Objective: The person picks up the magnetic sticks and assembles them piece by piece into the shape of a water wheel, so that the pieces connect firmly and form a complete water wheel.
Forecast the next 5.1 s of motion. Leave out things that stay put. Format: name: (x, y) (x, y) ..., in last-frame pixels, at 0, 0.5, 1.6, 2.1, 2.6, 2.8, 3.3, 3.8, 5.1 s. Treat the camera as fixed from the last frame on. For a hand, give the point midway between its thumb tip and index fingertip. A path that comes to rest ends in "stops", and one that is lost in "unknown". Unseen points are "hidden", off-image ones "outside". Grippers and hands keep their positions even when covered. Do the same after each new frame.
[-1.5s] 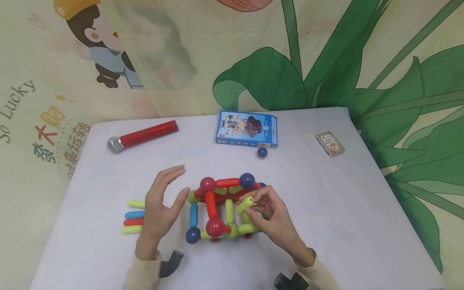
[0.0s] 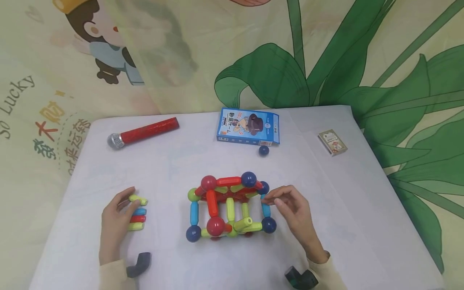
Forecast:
lime green magnetic stick: (138, 200) (140, 198) (234, 176) (267, 194) (252, 202) stops
dark blue magnetic ball: (264, 151) (264, 151) (264, 151) (264, 151) (264, 151) (264, 151) (264, 151) (264, 151) (265, 221)
left hand: (135, 195) (135, 196) (224, 176) (176, 169) (145, 179) (138, 184) (129, 208) (131, 206) (133, 205)
right hand: (272, 198) (288, 184) (243, 174) (273, 180) (257, 184) (257, 181) (270, 179) (263, 153) (269, 217)

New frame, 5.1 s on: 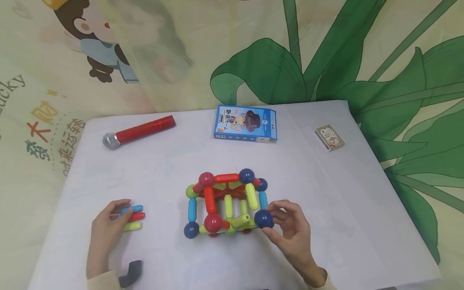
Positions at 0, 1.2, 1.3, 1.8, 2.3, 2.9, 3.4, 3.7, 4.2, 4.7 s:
dark blue magnetic ball: (263, 218) (253, 219) stops
light blue magnetic stick: (132, 209) (133, 209) (133, 209) (176, 210) (200, 224) (197, 228) stops
red magnetic stick: (136, 217) (136, 217) (136, 217) (136, 217) (136, 217) (136, 217) (140, 205) (191, 200) (236, 224) (238, 223)
left hand: (130, 205) (136, 204) (137, 203) (173, 208) (201, 223) (161, 207) (142, 203) (192, 200) (241, 224) (241, 227)
right hand: (268, 214) (282, 186) (283, 181) (284, 174) stops

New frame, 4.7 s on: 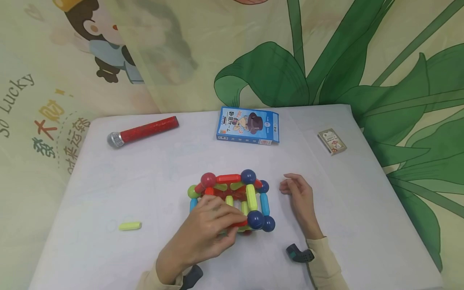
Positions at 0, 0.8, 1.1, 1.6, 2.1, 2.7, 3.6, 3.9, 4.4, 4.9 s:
lime green magnetic stick: (130, 226) (133, 226) (131, 228) (206, 198) (233, 204) (274, 206) (266, 222) stops
left hand: (242, 227) (138, 226) (133, 225) (207, 199) (236, 202) (189, 181) (203, 187) stops
right hand: (286, 179) (284, 178) (285, 178) (262, 175) (230, 205) (273, 204) (263, 221) (259, 224) (259, 221) (265, 224)

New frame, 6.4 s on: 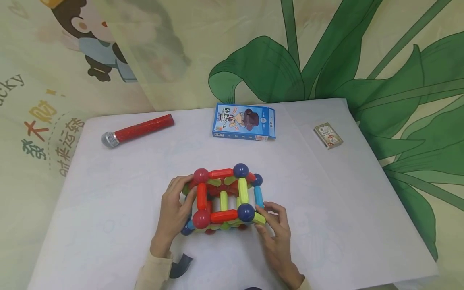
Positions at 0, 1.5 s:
left hand: (196, 183) (169, 199)

